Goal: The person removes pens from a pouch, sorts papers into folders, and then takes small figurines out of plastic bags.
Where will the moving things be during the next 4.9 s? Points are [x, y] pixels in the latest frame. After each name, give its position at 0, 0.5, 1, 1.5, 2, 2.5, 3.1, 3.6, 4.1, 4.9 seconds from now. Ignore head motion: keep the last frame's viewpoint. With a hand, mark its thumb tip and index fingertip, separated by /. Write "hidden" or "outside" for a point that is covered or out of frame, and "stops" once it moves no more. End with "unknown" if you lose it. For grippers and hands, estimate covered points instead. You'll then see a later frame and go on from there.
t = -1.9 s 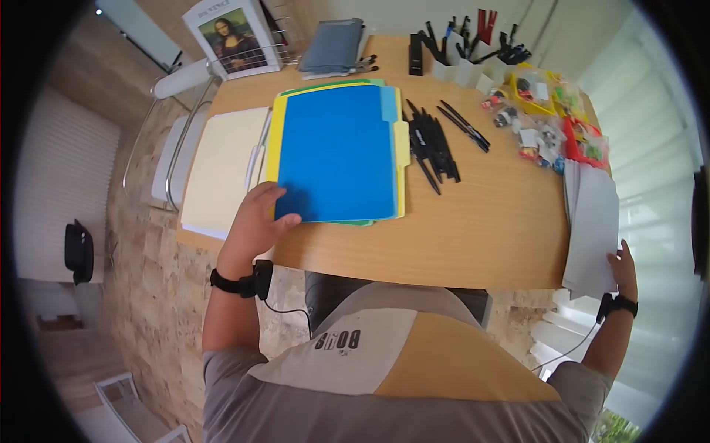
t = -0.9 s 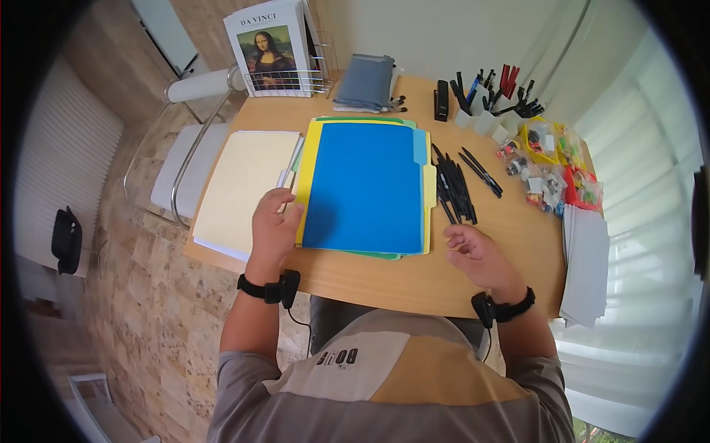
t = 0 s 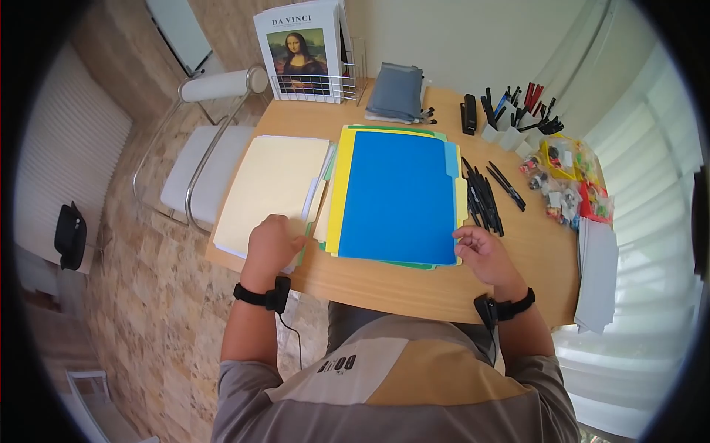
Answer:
manila folder: [275, 194] [275, 191] [280, 188] [261, 172] [258, 179] [251, 201] [261, 220] [264, 198] [326, 149] [441, 203]
white paper sheets: hidden hidden hidden [290, 208] [290, 208] hidden hidden hidden hidden [477, 179]
left hand: [300, 238]/[284, 230] [303, 239]/[290, 233] [301, 233]/[296, 234] [265, 225]/[262, 224] [248, 239]/[241, 227] [262, 272]/[231, 242] [279, 306]/[252, 270] [239, 272]/[237, 265] [329, 265]/[322, 249] [420, 184]/[410, 168]
right hand: [457, 250]/[455, 237] [453, 230]/[449, 224] [461, 237]/[461, 219] [459, 244]/[456, 224] [457, 240]/[457, 226] [456, 236]/[457, 226] [458, 239]/[457, 232] [463, 238]/[460, 233] [470, 232]/[464, 225] [508, 215]/[491, 204]

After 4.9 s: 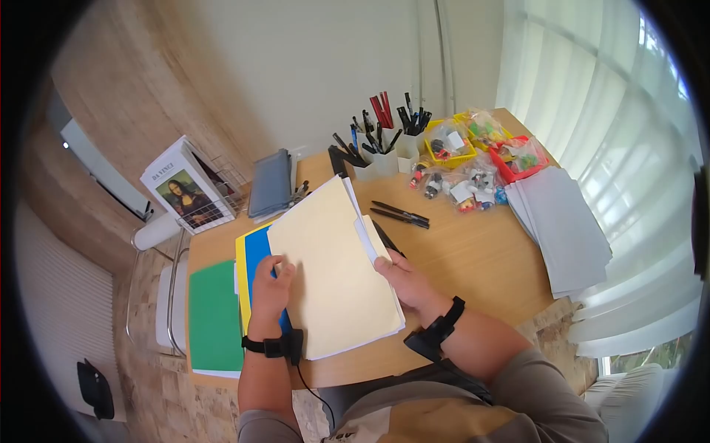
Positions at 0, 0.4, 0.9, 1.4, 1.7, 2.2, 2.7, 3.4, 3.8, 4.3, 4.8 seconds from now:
manila folder: [333, 271] [334, 269] [310, 267] [306, 271] [302, 271] [314, 268] [302, 259] [313, 260] [314, 258] [269, 260] [287, 281]
white paper sheets: [362, 227] [364, 235] [356, 260] [349, 260] [345, 261] [356, 253] [397, 212] [565, 230] [562, 229] [561, 236] [561, 236]
left hand: [295, 269]/[285, 258] [278, 267]/[277, 261] [263, 265]/[264, 260] [255, 268]/[266, 258] [255, 269]/[268, 255] [270, 266]/[278, 250] [263, 267]/[263, 251] [266, 269]/[267, 253] [266, 269]/[267, 253] [217, 259]/[221, 247] [227, 322]/[206, 306]
right hand: [377, 258]/[365, 252] [375, 260]/[372, 237] [365, 268]/[362, 247] [361, 274]/[356, 254] [365, 275]/[357, 265] [366, 273]/[360, 265] [463, 250]/[455, 241] [596, 231]/[596, 224] [594, 225]/[594, 209] [546, 227]/[546, 201] [388, 297]/[380, 281]

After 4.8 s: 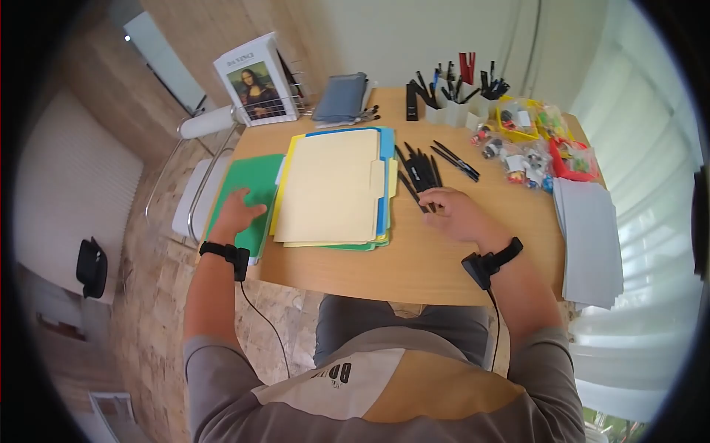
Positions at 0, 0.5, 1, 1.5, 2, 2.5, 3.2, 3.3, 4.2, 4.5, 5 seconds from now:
green folder: [251, 194] [265, 194] [272, 201] [266, 211] [251, 219] [256, 210] [268, 125] [323, 113] [475, 72] [440, 62] [420, 57]
white paper sheets: hidden hidden hidden [258, 238] [248, 271] [247, 258] [267, 163] [322, 161] [421, 123] stops
left hand: [259, 206]/[243, 187] [269, 237]/[257, 225] [256, 238]/[251, 235] [227, 253]/[219, 245] [224, 267]/[208, 256] [206, 255]/[200, 251] [178, 193]/[174, 183] [214, 175]/[209, 165] [345, 158]/[346, 155] [335, 157]/[348, 150] [333, 156]/[343, 141]
right hand: [425, 221]/[423, 205] [434, 216]/[432, 204] [434, 215]/[433, 205] [434, 211]/[434, 202] [435, 211]/[436, 202] [434, 210]/[434, 203] [435, 205]/[434, 195] [434, 211]/[430, 194] [458, 185]/[480, 148] [456, 183]/[483, 148] [456, 179]/[483, 146]

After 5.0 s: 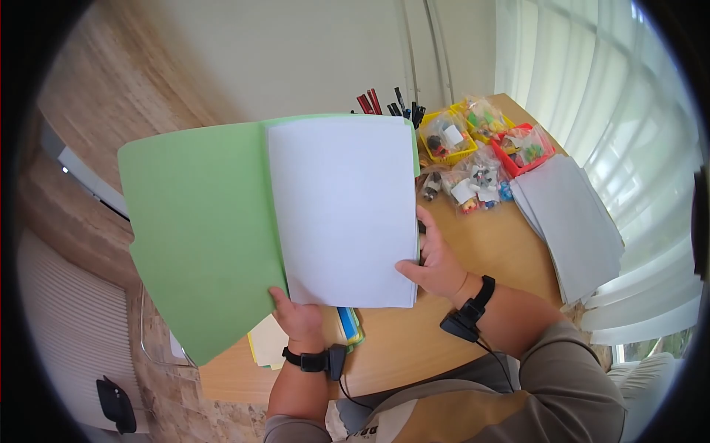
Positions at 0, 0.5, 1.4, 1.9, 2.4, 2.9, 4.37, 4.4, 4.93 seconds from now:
green folder: [266, 216] [272, 217] [275, 220] [275, 221] [277, 220] [276, 218] [283, 216] [283, 215] [287, 221]
white paper sheets: [345, 210] [351, 217] [355, 216] [355, 218] [357, 216] [355, 218] [359, 222] stops
left hand: [270, 287]/[274, 262] [274, 284]/[285, 261] [276, 284]/[282, 266] [275, 284]/[282, 265] [277, 286]/[287, 268] [278, 286]/[286, 267] [291, 288]/[292, 268] [286, 288]/[291, 267] [282, 288]/[290, 265]
right hand: [401, 261]/[417, 206] [402, 265]/[409, 207] [403, 262]/[401, 217] [402, 262]/[398, 223] [405, 255]/[405, 217] [402, 254]/[405, 220] [405, 250]/[400, 231] stops

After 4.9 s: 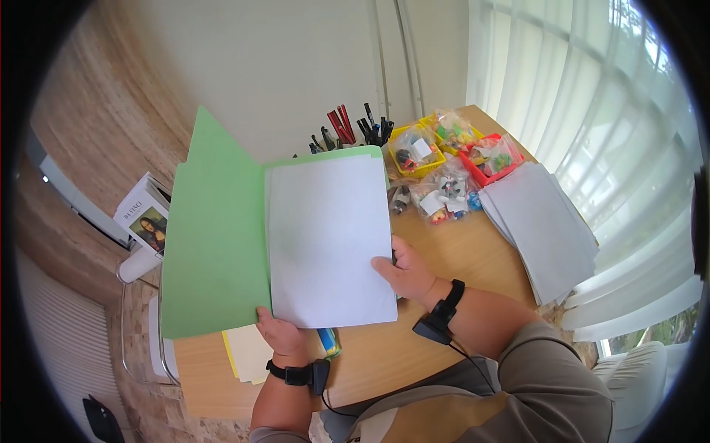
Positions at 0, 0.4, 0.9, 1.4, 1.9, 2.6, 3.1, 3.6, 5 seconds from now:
green folder: [259, 238] [238, 240] [261, 312] [256, 314] [256, 314] [256, 314] [256, 314] [256, 314] [206, 354]
stack of blue, yellow and green folders: [328, 341] [328, 341] [328, 341] [328, 341] [328, 341] [328, 341] [328, 341] [328, 341] [248, 330]
white paper sheets: [331, 241] [335, 231] [339, 232] [340, 238] [359, 252] [538, 225] [543, 229] stops
bunch of black pens: hidden hidden hidden hidden hidden [347, 272] [347, 272] [347, 272] [315, 270]
left hand: [257, 305]/[263, 281] [242, 304]/[244, 293] [229, 372]/[227, 355] [261, 374]/[241, 348] [289, 270]/[299, 268] [285, 274]/[295, 275] [289, 276]/[296, 276] [288, 282]/[291, 277] [286, 359]/[279, 331]
right hand: [375, 261]/[370, 244] [384, 248]/[383, 232] [387, 239]/[383, 222] [386, 241]/[379, 225] [386, 246]/[382, 230] [580, 233]/[575, 224] [584, 226]/[585, 214] [472, 298]/[466, 262] [327, 292]/[332, 275]

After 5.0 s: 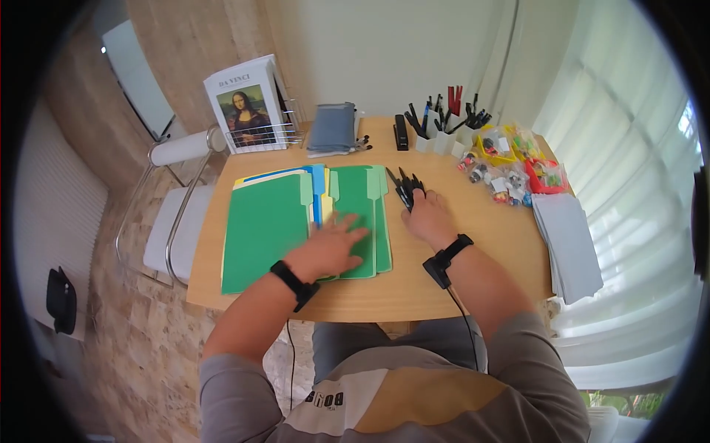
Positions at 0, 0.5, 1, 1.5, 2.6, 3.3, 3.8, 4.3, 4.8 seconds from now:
green folder: [266, 227] [257, 231] [232, 230] [241, 229] [266, 222] stops
stack of blue, yellow and green folders: [331, 216] [316, 215] [300, 221] [290, 224] [329, 201] stops
bunch of black pens: [407, 190] [404, 190] [402, 192] [413, 204] [416, 195] [399, 204] stops
left hand: [352, 257]/[354, 229] [373, 255]/[375, 235] [302, 249]/[296, 219] [236, 249]/[216, 230] [400, 203]/[387, 187] [391, 187]/[388, 193] [391, 187]/[388, 190] [387, 187]/[387, 191] [400, 195]/[401, 190]
right hand: [411, 211]/[419, 200] [411, 213]/[420, 201] [405, 214]/[419, 188] [317, 266]/[325, 232] [414, 217]/[420, 195] [408, 214]/[406, 198] [413, 215]/[408, 205] [422, 205]/[422, 194] [463, 191]/[470, 174]

